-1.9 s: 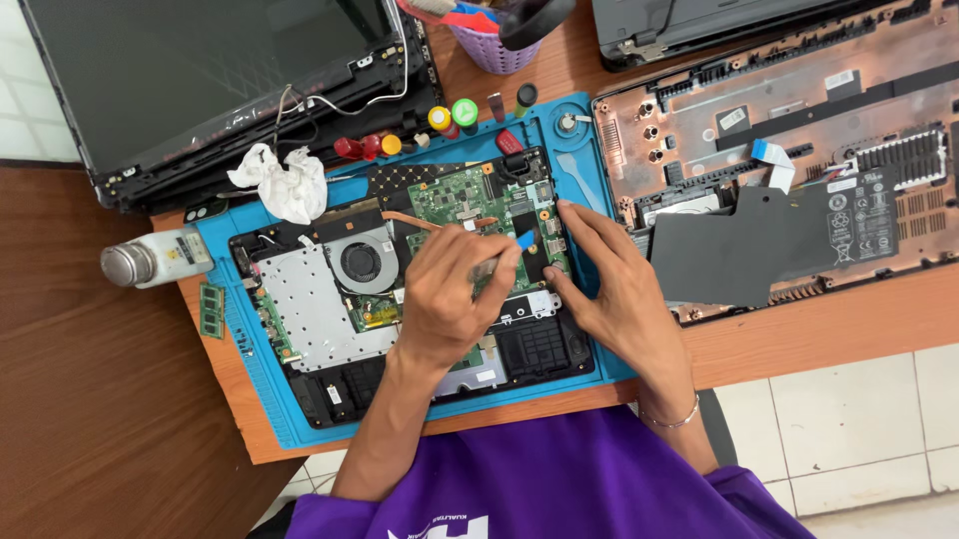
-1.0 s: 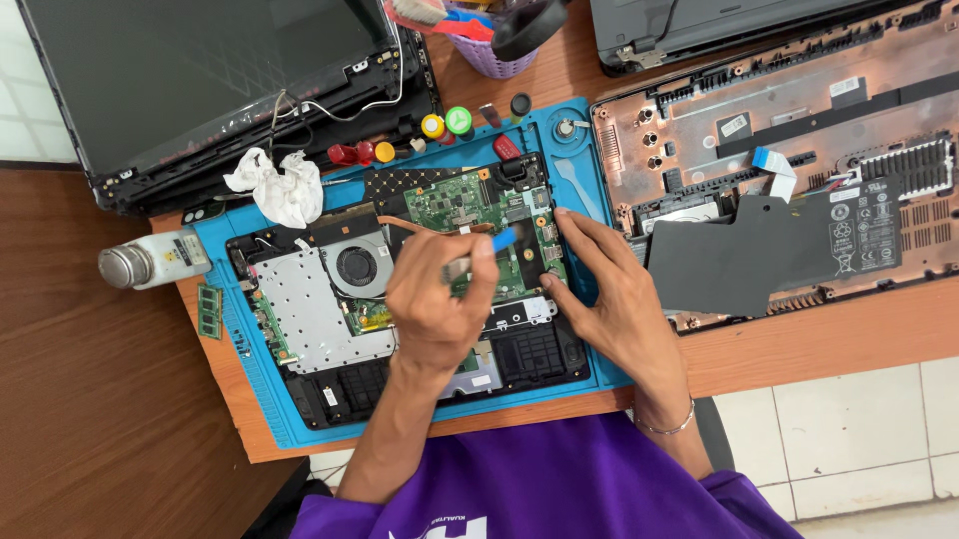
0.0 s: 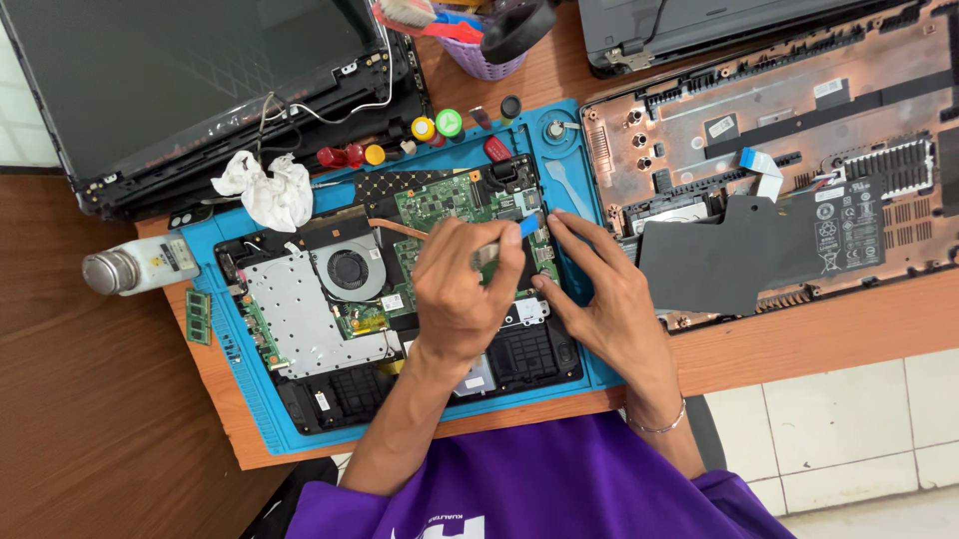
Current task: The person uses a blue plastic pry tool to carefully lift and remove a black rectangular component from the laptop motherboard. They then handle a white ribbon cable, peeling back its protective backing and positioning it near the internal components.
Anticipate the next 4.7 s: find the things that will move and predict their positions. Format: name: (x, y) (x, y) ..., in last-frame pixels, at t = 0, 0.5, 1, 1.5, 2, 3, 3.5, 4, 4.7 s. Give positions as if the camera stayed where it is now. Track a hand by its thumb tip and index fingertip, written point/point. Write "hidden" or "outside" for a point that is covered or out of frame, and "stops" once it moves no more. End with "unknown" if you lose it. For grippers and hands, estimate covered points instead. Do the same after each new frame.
small blue-tipped brush tool: (498, 247) (488, 240) (478, 225) (488, 218) (488, 209) (479, 192) (485, 187) (498, 187) (504, 177)
left hand: (513, 228)/(505, 235) (505, 220)/(495, 225) (495, 203)/(487, 210) (504, 195)/(493, 203) (508, 186)/(498, 198) (495, 170)/(489, 183) (502, 166)/(494, 177) (520, 165)/(510, 177) (528, 156)/(516, 159)
right hand: (537, 282)/(552, 218) (537, 282)/(554, 223) (536, 281)/(553, 219) (538, 281)/(540, 233) stops

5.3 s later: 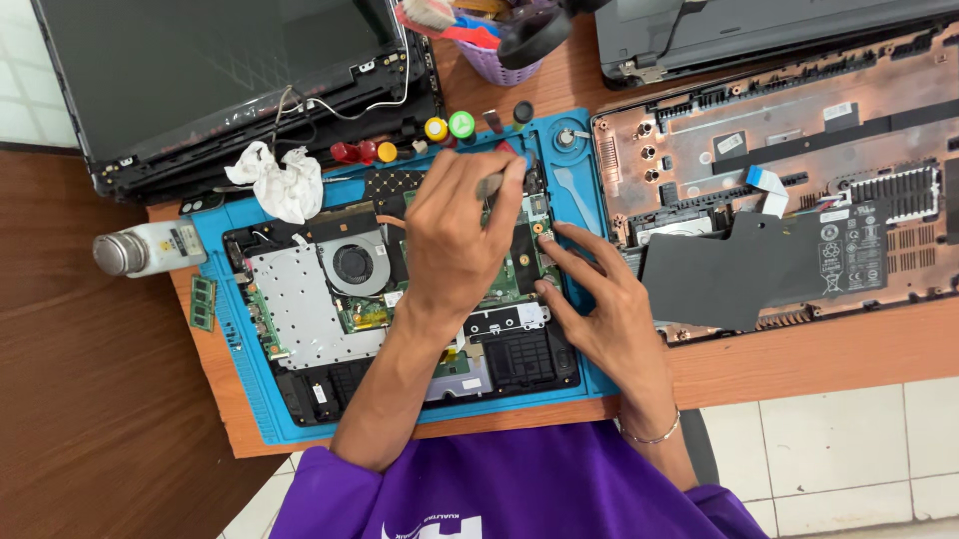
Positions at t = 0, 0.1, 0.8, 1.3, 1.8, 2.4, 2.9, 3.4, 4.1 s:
small blue-tipped brush tool: (493, 183) (484, 188) (454, 220) (444, 222) (437, 223) (443, 218) (453, 223) (450, 221) (437, 223)
left hand: (517, 169)/(511, 168) (511, 175)/(503, 179) (472, 202)/(465, 206) (459, 201)/(455, 209) (453, 200)/(449, 212) (460, 200)/(454, 209) (471, 201)/(462, 212) (469, 200)/(460, 211) (453, 201)/(447, 212)

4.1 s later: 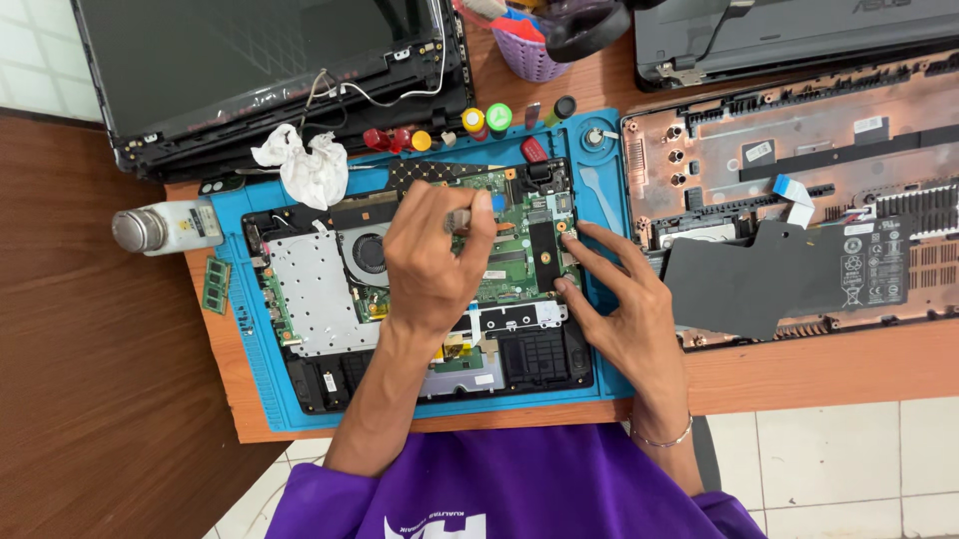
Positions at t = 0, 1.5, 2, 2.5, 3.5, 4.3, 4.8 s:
small blue-tipped brush tool: (468, 216) (487, 207) (477, 196) (476, 224) (487, 233) (487, 244) (510, 258)
left hand: (485, 194)/(478, 205) (506, 188)/(493, 196) (496, 179)/(488, 184) (493, 204)/(483, 210) (505, 213)/(495, 220) (508, 227)/(497, 234) (528, 238)/(516, 244)

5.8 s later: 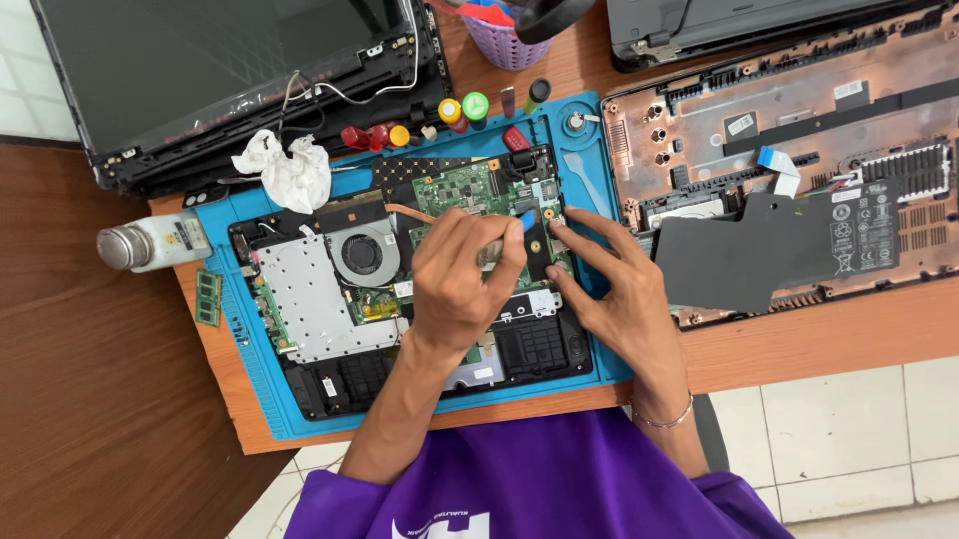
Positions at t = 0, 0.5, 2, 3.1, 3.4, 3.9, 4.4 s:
small blue-tipped brush tool: (501, 244) (472, 252) (503, 256) (497, 292) (500, 300) (499, 301) (510, 294)
left hand: (515, 224)/(504, 232) (491, 234)/(480, 245) (526, 246)/(517, 250) (521, 280)/(511, 283) (525, 286)/(513, 291) (518, 288)/(508, 296) (523, 281)/(513, 285)
right hand: (552, 273)/(555, 223) (551, 273)/(554, 223) (552, 279)/(557, 222) (570, 287)/(555, 228) stops

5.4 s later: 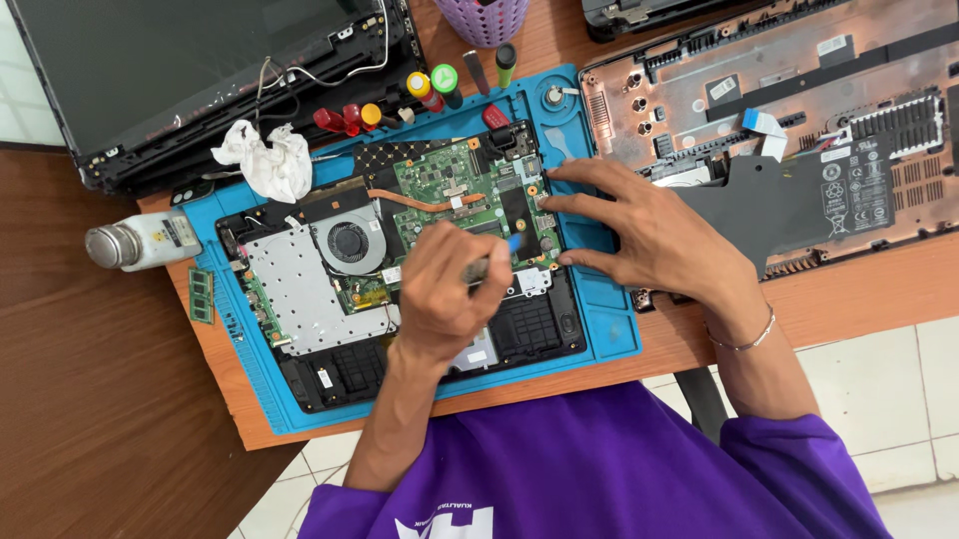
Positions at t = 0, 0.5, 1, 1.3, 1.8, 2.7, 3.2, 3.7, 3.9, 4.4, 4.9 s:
small blue-tipped brush tool: (485, 264) (468, 236) (478, 226) (477, 224) (489, 227) (482, 224) (483, 228) (491, 231) (483, 213) (497, 214) (502, 242)
left hand: (504, 242)/(495, 250) (488, 218)/(480, 226) (492, 206)/(483, 212) (489, 204)/(481, 210) (502, 209)/(492, 213) (501, 207)/(492, 215) (501, 210)/(491, 219) (508, 212)/(496, 220) (507, 201)/(495, 206) (525, 216)/(510, 208) (528, 241)/(514, 234)

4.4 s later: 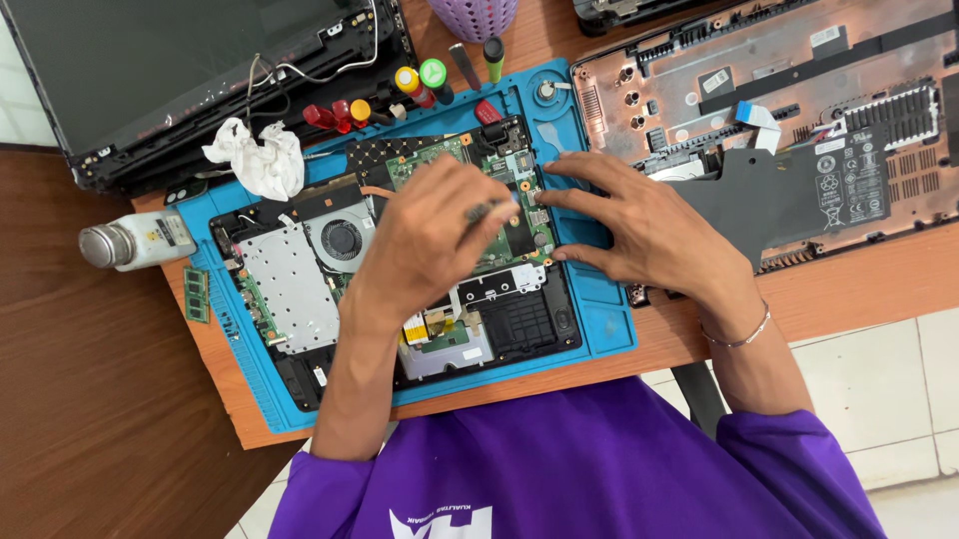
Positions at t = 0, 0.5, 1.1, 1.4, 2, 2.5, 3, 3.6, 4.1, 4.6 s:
small blue-tipped brush tool: (484, 210) (490, 237) (477, 219) (487, 226) (496, 261) (468, 261) (462, 266) (490, 263) (505, 267) (478, 242)
left hand: (512, 211)/(497, 203) (516, 235)/(502, 229) (507, 219)/(494, 213) (512, 228)/(499, 222) (515, 256)/(503, 254) (490, 248)/(477, 252) (480, 256)/(471, 256) (507, 253)/(497, 252) (521, 256)/(511, 256) (496, 228)/(490, 231)

